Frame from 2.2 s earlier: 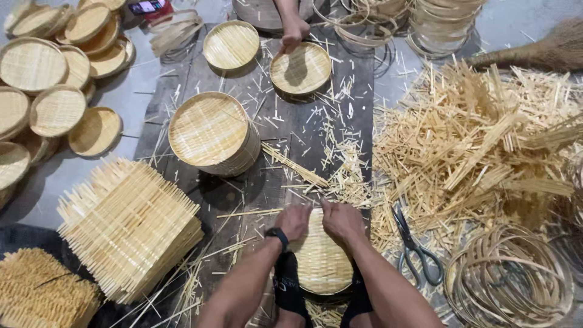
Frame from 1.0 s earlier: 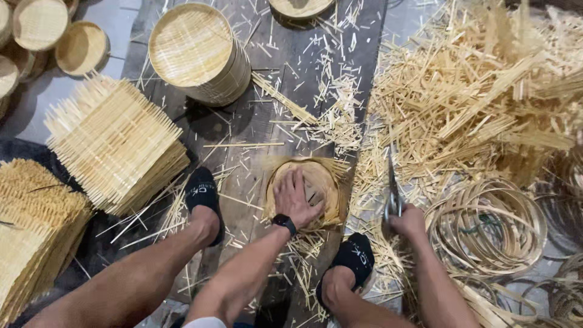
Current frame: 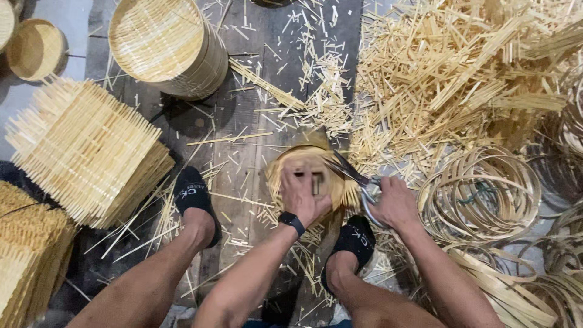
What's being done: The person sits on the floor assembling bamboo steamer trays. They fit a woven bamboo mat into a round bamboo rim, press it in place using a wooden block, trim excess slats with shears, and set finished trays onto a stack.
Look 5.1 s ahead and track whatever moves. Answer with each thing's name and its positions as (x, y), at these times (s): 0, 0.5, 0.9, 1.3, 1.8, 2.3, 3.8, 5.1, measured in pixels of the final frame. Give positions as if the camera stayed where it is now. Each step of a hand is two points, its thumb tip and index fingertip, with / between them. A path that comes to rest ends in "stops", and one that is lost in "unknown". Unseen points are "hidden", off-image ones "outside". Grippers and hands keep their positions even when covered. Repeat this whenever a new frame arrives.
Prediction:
metal shears: (363, 182) (362, 176) (358, 176) (353, 170) (366, 173) (362, 175) (368, 175) (362, 174)
round wooden block with handle: (309, 180) (318, 184) (320, 186) (318, 180) (316, 182) (315, 185) (317, 190) (310, 190)
left hand: (330, 196)/(307, 154) (326, 210)/(326, 163) (322, 215)/(336, 173) (341, 191)/(323, 157) (331, 204)/(333, 165) (323, 209)/(339, 174) (319, 209)/(319, 164) (320, 214)/(332, 191)
right hand: (361, 194)/(381, 182) (371, 186)/(386, 179) (369, 189)/(386, 180) (374, 182)/(385, 173) (378, 181)/(384, 172) (369, 185)/(382, 175) (377, 183)/(385, 180) (369, 183)/(383, 174)

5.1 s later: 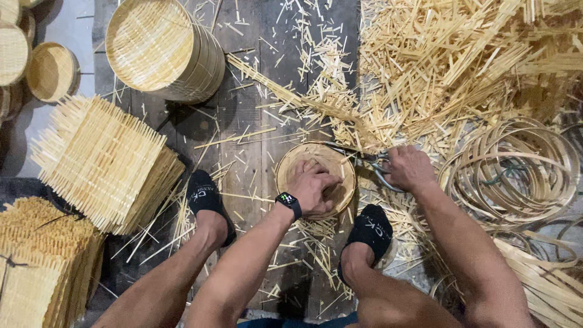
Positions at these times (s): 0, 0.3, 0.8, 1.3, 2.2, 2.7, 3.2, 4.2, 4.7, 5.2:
metal shears: (369, 159) (372, 161) (380, 140) (409, 150) stops
round wooden block with handle: (316, 179) (316, 181) (320, 187) (324, 194) (322, 191) (322, 175) (319, 175) (336, 172) (391, 178) (375, 188)
round woven bamboo tray: (315, 179) (316, 181) (323, 189) (327, 194) (323, 193) (324, 177) (322, 179) (331, 171) (285, 166) (283, 149)
left hand: (328, 203)/(338, 179) (323, 211)/(338, 194) (340, 201)/(339, 195) (329, 153)/(325, 152) (297, 165)/(295, 165) (300, 194)/(306, 191) (305, 200)/(304, 194) (319, 162)/(317, 149) (251, 133)/(255, 147) (315, 180)/(316, 164)
right hand: (378, 167)/(392, 156) (381, 170)/(390, 160) (381, 160)/(400, 157) (353, 173)/(356, 173) (353, 184)/(351, 186) (353, 184)/(349, 192) (345, 191)/(344, 196) (329, 186)/(347, 164) (422, 195)/(404, 181) (397, 201)/(384, 191)

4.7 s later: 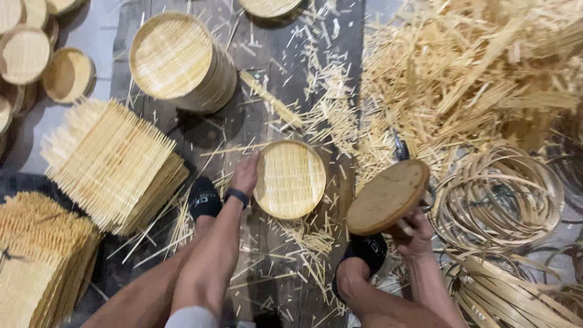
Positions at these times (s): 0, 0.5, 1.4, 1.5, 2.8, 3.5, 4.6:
round wooden block with handle: (389, 198) (373, 206) (358, 209) (353, 203) hidden hidden hidden
round woven bamboo tray: (289, 179) (290, 164) (178, 47) (177, 46) (161, 64) stops
woven bamboo mat: (108, 162) (108, 162) (108, 162) (108, 162) (312, 179) (300, 179) (305, 173)
left hand: (256, 146)/(259, 160) (316, 196)/(317, 180) (192, 92)/(195, 87) (194, 90)/(195, 81) (300, 225)/(314, 211) (262, 184)/(257, 184) (337, 212)/(350, 207)
right hand: (419, 215)/(401, 200) (394, 220)/(382, 210) (376, 217)/(375, 196) (371, 214)/(368, 195) (355, 178)/(350, 175) (344, 184)/(355, 175) (411, 221)/(421, 214)

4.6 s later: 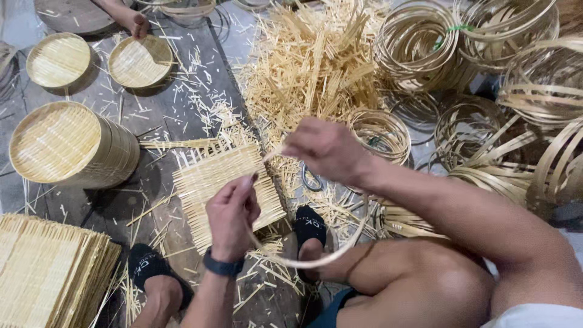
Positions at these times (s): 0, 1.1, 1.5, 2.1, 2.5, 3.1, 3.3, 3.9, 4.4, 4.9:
woven bamboo mat: (228, 194) (228, 194) (228, 194) (228, 194) (228, 194) (228, 194) (228, 194) (230, 178) (228, 190) (233, 194)
round bamboo rim: (305, 205) (221, 158) (234, 189) (225, 190) (234, 192) (235, 187) (236, 186) (235, 187) (231, 190) (236, 194)
left hand: (242, 176)/(254, 174) (159, 184)/(173, 180) (184, 167)/(181, 187) (175, 184)/(183, 188) (198, 202)/(194, 199) (200, 199)/(195, 196) (200, 197)/(194, 193) (215, 161)/(213, 155) (213, 158)/(218, 162) (215, 162)/(214, 166)
right hand: (284, 153)/(289, 147) (280, 133)/(264, 144) (259, 147)/(275, 164) (261, 163)/(262, 162) (261, 170)/(258, 159) (259, 163)/(262, 159) (260, 162)/(263, 158) (234, 235)/(223, 199) (223, 166)/(225, 166) (212, 153)/(218, 159)

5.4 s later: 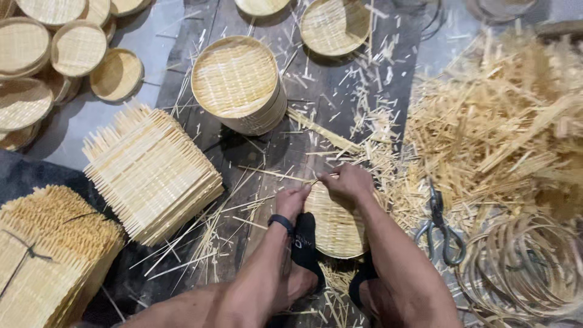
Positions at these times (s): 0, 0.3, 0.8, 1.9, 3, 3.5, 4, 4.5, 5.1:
metal shears: (438, 224) (438, 224) (434, 221) (439, 254) (403, 227) (402, 225) (404, 224) (398, 222) (399, 218)
round wooden block with handle: hidden hidden (337, 213) (344, 214) (359, 221) (356, 223) (359, 230) (358, 231) (355, 225)
woven bamboo mat: (335, 219) (344, 215) (338, 218) (345, 217) (356, 225) (350, 221) (357, 228) (356, 230) (352, 226)
round bamboo rim: (335, 219) (344, 214) (337, 216) (343, 216) (355, 224) (351, 221) (357, 228) (354, 229) (351, 225)
left hand: (311, 184)/(309, 189) (346, 192)/(336, 176) (327, 251)/(330, 225) (349, 230)/(338, 197) (379, 243)/(363, 201) (372, 241)/(352, 200) (362, 252)/(356, 203) (350, 246)/(365, 204) (368, 242)/(350, 197)
right hand: (320, 175)/(328, 173) (422, 219)/(439, 216) (422, 243)/(444, 235) (420, 254)/(409, 266) (410, 238)/(425, 234) (410, 234)/(422, 230) (408, 235)/(427, 227) (408, 235)/(424, 227) (406, 234)/(422, 221)

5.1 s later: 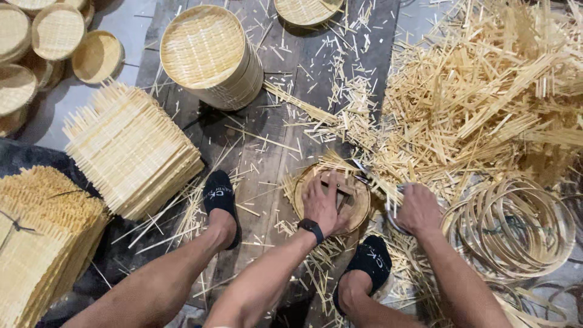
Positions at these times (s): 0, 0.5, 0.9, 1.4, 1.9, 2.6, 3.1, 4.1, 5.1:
metal shears: (383, 190) (379, 189) (378, 194) (379, 195) (387, 197) (377, 200) (383, 202) (412, 200) (412, 200)
round wooden block with handle: (335, 196) (334, 199) (331, 200) (332, 202) (330, 202) (334, 211) (328, 207) (335, 218) (336, 204)
woven bamboo mat: (332, 196) (332, 199) (329, 199) (330, 202) (328, 202) (333, 211) (327, 207) (337, 217) (336, 204)
round bamboo rim: (332, 196) (332, 199) (329, 199) (330, 202) (328, 202) (333, 211) (327, 207) (337, 217) (336, 204)
left hand: (349, 212)/(330, 168) (335, 217)/(348, 177) (325, 211)/(354, 189) (345, 225)/(346, 192) (343, 226)/(337, 183) (332, 234)/(356, 194) (330, 241)/(354, 203) (336, 171)/(326, 166) (311, 215)/(316, 214)
right hand: (390, 205)/(406, 192) (386, 203)/(404, 196) (388, 202)/(401, 197) (386, 208)/(402, 201) (388, 204)/(402, 198) (392, 214)/(406, 204) (390, 209)/(400, 205) (369, 219)/(371, 222) (362, 230)/(358, 234)

